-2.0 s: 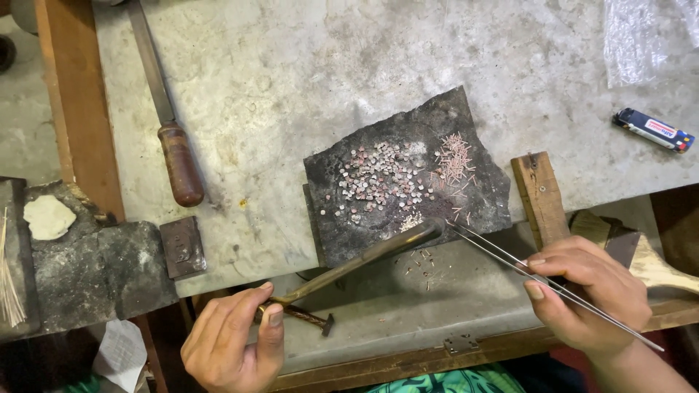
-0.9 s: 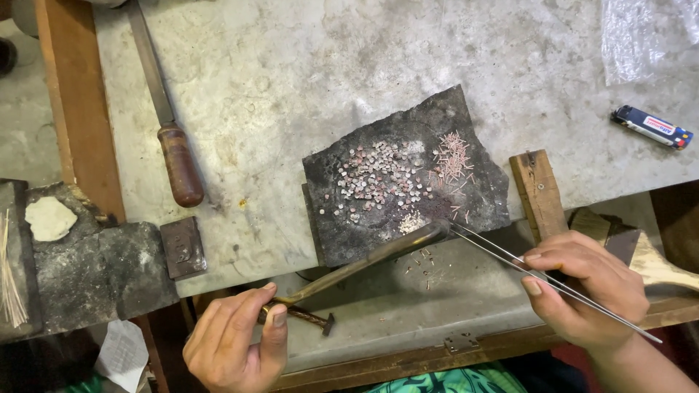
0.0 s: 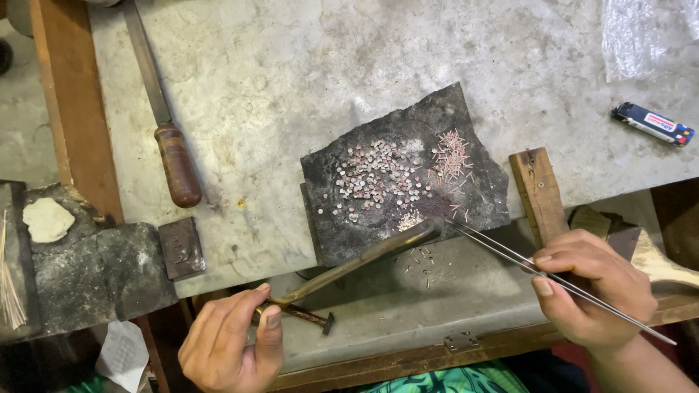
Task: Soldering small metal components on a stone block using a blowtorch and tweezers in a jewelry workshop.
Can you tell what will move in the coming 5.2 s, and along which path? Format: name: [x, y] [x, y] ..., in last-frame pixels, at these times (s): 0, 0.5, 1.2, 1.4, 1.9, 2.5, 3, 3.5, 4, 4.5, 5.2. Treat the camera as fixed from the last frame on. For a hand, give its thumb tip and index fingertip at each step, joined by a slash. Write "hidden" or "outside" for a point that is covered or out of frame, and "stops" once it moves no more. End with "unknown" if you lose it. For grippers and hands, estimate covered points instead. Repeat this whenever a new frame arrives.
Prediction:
brass blowtorch: [343, 270] [352, 267] [352, 268] [342, 268] [334, 267] [339, 269] [344, 269] [351, 267] [348, 268] [355, 267] [358, 266]
left hand: [274, 304]/[267, 291] [286, 302]/[278, 289] [285, 303]/[277, 289] [276, 304]/[269, 290] [262, 307]/[254, 290] [270, 306]/[262, 291] [275, 304]/[267, 288] [283, 301]/[275, 288] [278, 303]/[270, 288] [288, 299]/[280, 286] [290, 300]/[282, 284]

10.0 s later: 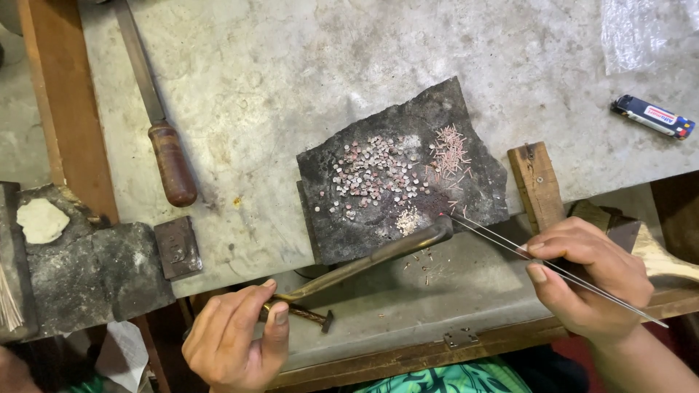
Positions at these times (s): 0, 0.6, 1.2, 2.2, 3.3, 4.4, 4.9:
brass blowtorch: [352, 269] [352, 265] [353, 265] [352, 266] [322, 264] [315, 268] [309, 269]
long steel tweezers: [559, 271] [560, 270] [560, 271] [559, 271] [564, 272] [550, 300] [539, 314]
tiny metal pin component: hidden hidden hidden [450, 217] [443, 217] [461, 226] [454, 233]
left hand: [282, 302]/[274, 285] [283, 299]/[275, 285] [285, 299]/[277, 285] [282, 301]/[275, 287] [252, 307]/[242, 289] [241, 316]/[235, 300] [233, 318]/[231, 300]
right hand: [529, 260]/[534, 249] [530, 259]/[535, 248] [528, 261]/[532, 249] [528, 262]/[534, 251] [537, 263]/[540, 251] [523, 279]/[524, 276] [527, 320]/[537, 317]

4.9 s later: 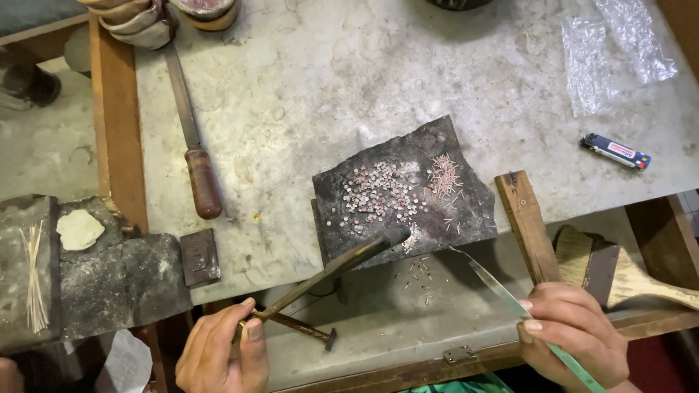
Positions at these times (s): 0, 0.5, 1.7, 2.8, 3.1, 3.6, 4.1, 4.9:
brass blowtorch: [322, 276] [319, 276] [322, 276] [342, 271] [345, 269] stops
long steel tweezers: [530, 321] [537, 328] [514, 307] [524, 303] stops
tiny metal pin component: [452, 248] [462, 261] [431, 232] [434, 235] [435, 236] hidden hidden hidden
left hand: [253, 317]/[251, 302] [252, 318]/[250, 302] [256, 314]/[252, 303] [282, 296]/[277, 288] [288, 295]/[280, 285] stops
right hand: [519, 327]/[528, 323] [530, 348]/[539, 338] [500, 302]/[504, 290] [508, 297]/[509, 280] stops

